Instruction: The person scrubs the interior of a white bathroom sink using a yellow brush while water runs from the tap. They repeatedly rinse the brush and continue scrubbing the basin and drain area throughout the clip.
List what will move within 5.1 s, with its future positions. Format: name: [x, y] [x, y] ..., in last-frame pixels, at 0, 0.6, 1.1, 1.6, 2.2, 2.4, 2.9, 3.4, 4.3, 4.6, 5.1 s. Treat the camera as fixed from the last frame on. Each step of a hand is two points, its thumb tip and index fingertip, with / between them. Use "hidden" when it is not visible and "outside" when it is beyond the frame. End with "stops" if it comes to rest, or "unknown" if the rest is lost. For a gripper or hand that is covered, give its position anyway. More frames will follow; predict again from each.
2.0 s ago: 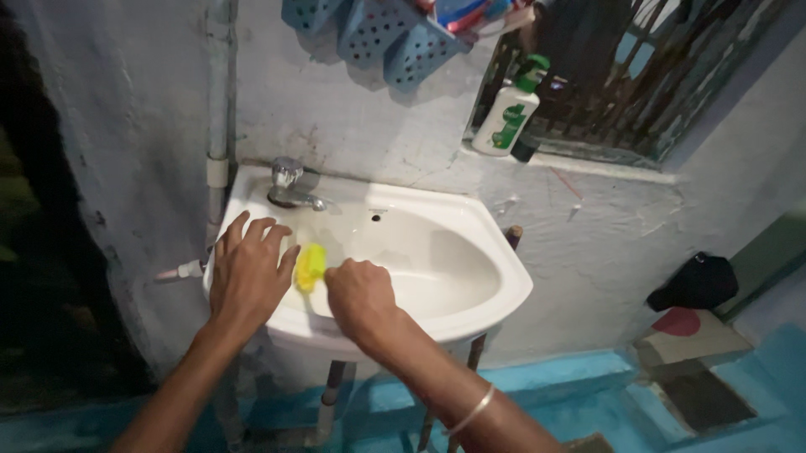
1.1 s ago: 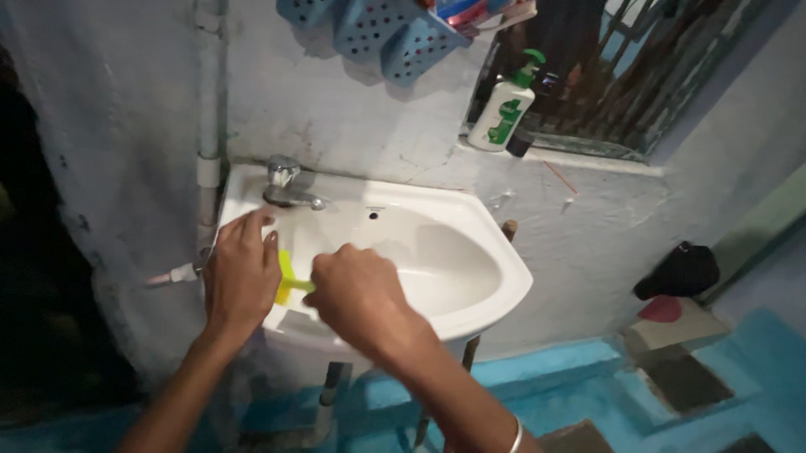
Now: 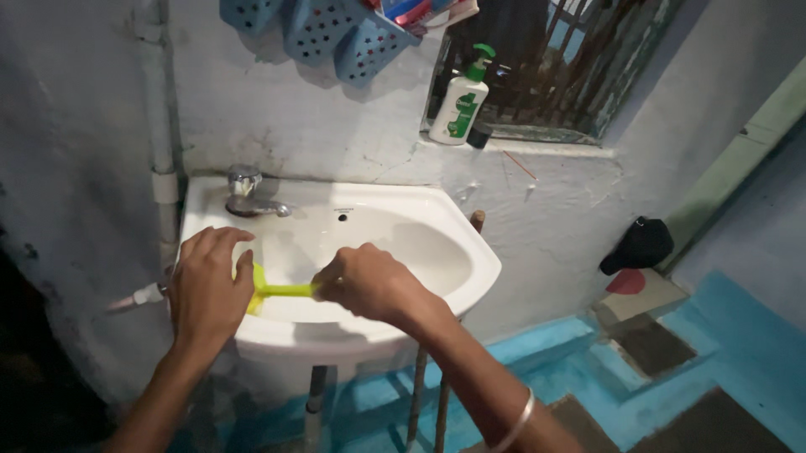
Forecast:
yellow scrub brush: [280, 291] [269, 288] [269, 295] [384, 291] [393, 305] [380, 302] [314, 290] [385, 271] [346, 275] [280, 286] [397, 270]
left hand: [245, 257]/[245, 238] [242, 256]/[242, 239] [233, 265]/[229, 215] [246, 263]/[230, 216] [249, 262]/[233, 221] [247, 263]/[234, 222] [249, 265]/[240, 233] [250, 264]/[245, 239] [248, 261]/[244, 238] [245, 264]/[241, 242] [245, 261]/[244, 245]
right hand: [337, 300]/[333, 295] [297, 300]/[311, 299] [314, 302]/[325, 308] [412, 286]/[414, 283] [442, 305]/[417, 295] [441, 303]/[411, 293] [343, 283]/[338, 280] [403, 267]/[403, 266] [365, 282]/[364, 282] [326, 299]/[308, 291] [421, 285]/[416, 281]

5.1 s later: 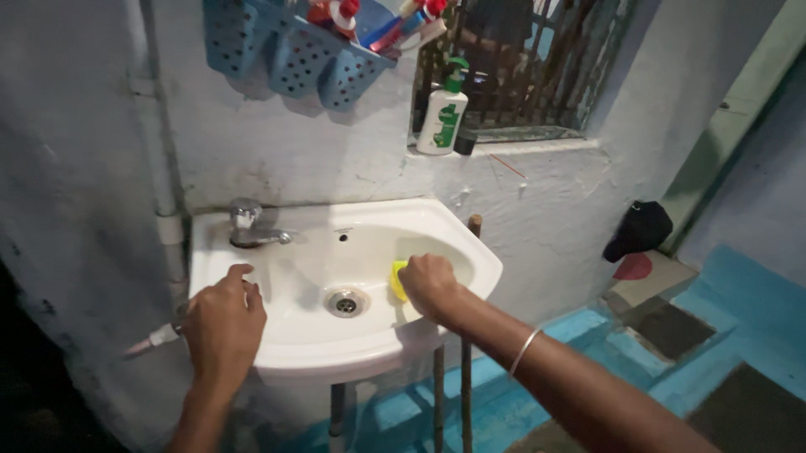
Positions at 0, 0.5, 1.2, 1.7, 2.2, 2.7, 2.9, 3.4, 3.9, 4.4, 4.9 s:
yellow scrub brush: [399, 278] [349, 304] [333, 318] [363, 318] [438, 279] [340, 319] [420, 286] [363, 311] [410, 291] [299, 311] [249, 321]
left hand: [251, 287]/[248, 271] [249, 289]/[245, 275] [250, 286]/[246, 272] [253, 287]/[247, 272] [259, 295]/[250, 269] [261, 301]/[251, 272] [266, 306]/[248, 271] [275, 305]/[253, 266] [268, 285]/[245, 261] [247, 269]/[221, 249] [163, 296]/[113, 267]
right hand: [424, 289]/[419, 286] [383, 305]/[373, 302] [383, 314]/[347, 305] [411, 309]/[380, 311] [478, 269]/[452, 268] [388, 320]/[360, 309] [445, 281]/[432, 281] [399, 318]/[382, 311] [420, 281]/[420, 275] [345, 319]/[311, 298] [343, 354]/[289, 323]

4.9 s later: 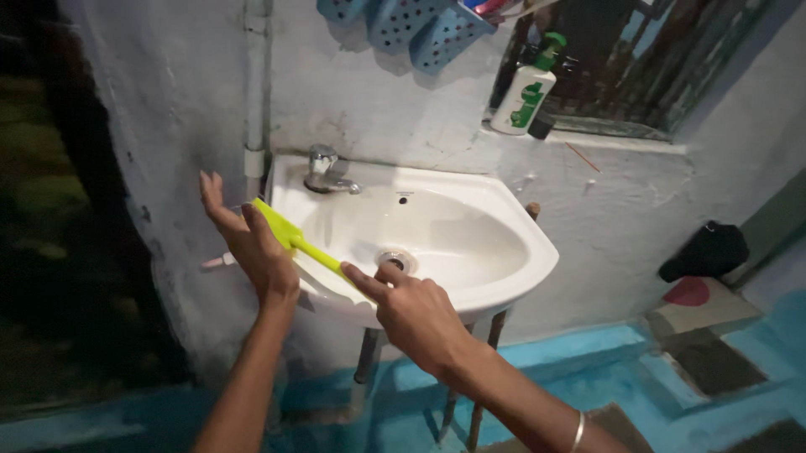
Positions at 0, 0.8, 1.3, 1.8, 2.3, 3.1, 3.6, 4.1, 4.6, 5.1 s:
yellow scrub brush: [311, 250] [317, 194] [320, 198] [325, 198] [326, 190] [336, 208] [336, 198] [329, 193] [325, 202] [326, 263]
left hand: [248, 208]/[206, 176] [288, 198]/[245, 166] [289, 195]/[248, 166] [284, 194]/[245, 160] [287, 192]/[245, 159] [292, 191]/[252, 161] [295, 190]/[254, 161] [299, 190]/[260, 160] [300, 193]/[261, 162] [269, 196]/[223, 161]
right hand: [389, 300]/[345, 261] [361, 227]/[334, 194] [362, 232]/[352, 218] [363, 222]/[350, 213] [357, 202]/[350, 201] [368, 234]/[361, 232] [373, 215]/[357, 209] [370, 209]/[350, 198] [365, 218]/[357, 220] [388, 292]/[355, 271]

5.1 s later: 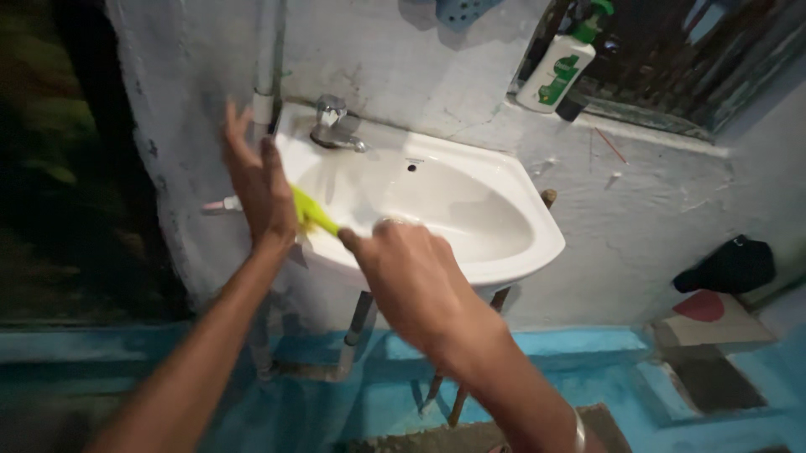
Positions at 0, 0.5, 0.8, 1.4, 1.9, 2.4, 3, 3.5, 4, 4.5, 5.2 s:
yellow scrub brush: [321, 220] [320, 231] [347, 242] [359, 212] [431, 229] [464, 217] [452, 234] [350, 214] [387, 229] [445, 221] [462, 225]
left hand: [269, 143]/[228, 103] [241, 147]/[202, 105] [320, 165]/[292, 118] [342, 177]/[319, 132] [342, 172]/[321, 135] [339, 172]/[319, 133] [338, 174]/[320, 142] [335, 181]/[311, 137] [334, 185]/[312, 137] [336, 186]/[318, 145] [335, 187]/[321, 147]
right hand: [382, 259]/[351, 233] [379, 294]/[346, 245] [409, 300]/[378, 265] [403, 234]/[380, 211] [458, 227]/[458, 227] [502, 205]/[500, 200] [481, 224]/[486, 225] [391, 218]/[403, 223] [419, 222]/[421, 221] [465, 216]/[465, 217] [489, 226]/[490, 229]

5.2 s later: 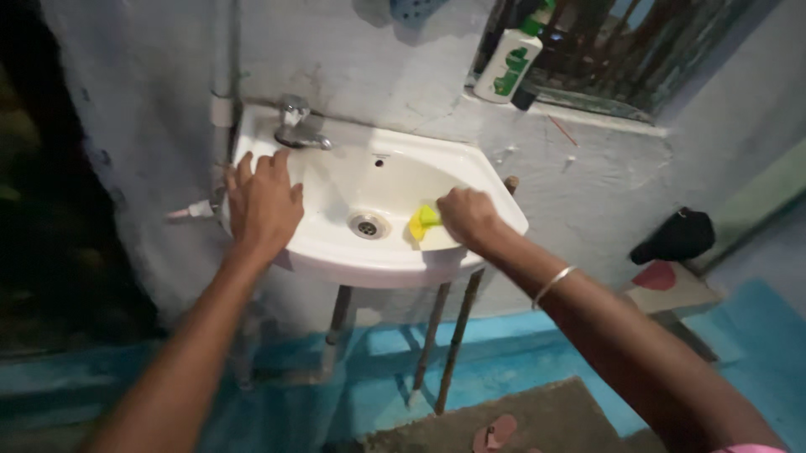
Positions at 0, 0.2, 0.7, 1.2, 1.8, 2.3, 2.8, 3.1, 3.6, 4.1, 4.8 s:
yellow scrub brush: [427, 219] [347, 234] [381, 236] [385, 213] [330, 213] [328, 223] [348, 226] [342, 186] [408, 156] [421, 161] [432, 146]
chrome tap knob: [293, 111] [293, 111] [293, 111] [286, 98] [258, 100] [291, 133] [295, 138] [285, 139] [284, 140] [283, 140] hidden
left hand: [300, 190]/[283, 152] [302, 193]/[280, 144] [309, 175]/[314, 133] [280, 130]/[310, 122] [249, 120]/[283, 130] [308, 163]/[310, 148] [313, 166]/[311, 158] [287, 174]/[307, 173] [329, 130]/[332, 134] [320, 154]/[330, 156] [338, 139]/[340, 144]
right hand: [452, 217]/[453, 220] [400, 238]/[390, 232] [419, 250]/[419, 244] [407, 208]/[411, 223] [332, 255]/[352, 240] [315, 246]/[334, 253] [342, 263]/[336, 277] [323, 216]/[345, 223] [388, 186]/[403, 179] [408, 184]/[416, 181] [421, 163]/[429, 165]

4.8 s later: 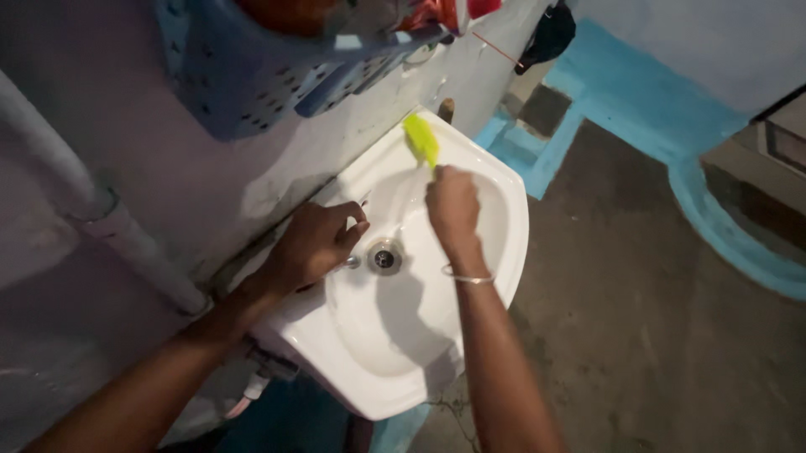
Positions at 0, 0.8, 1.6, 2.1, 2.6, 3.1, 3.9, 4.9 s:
yellow scrub brush: [429, 154] [407, 183] [481, 175] [495, 190] [512, 320] [416, 327] [447, 242] [393, 249]
left hand: [367, 229]/[364, 228] [373, 246]/[363, 243] [372, 249]/[366, 246] [374, 250]/[364, 247] [371, 245]/[365, 238] [373, 236]/[359, 236] [379, 236]/[360, 240] [375, 237]/[361, 232]
right hand: [433, 181]/[437, 175] [409, 224]/[412, 211] [486, 205]/[486, 199] [505, 218]/[506, 218] [531, 380]/[543, 385] [460, 340]/[468, 345] [460, 253]/[464, 252] [394, 279]/[399, 270]

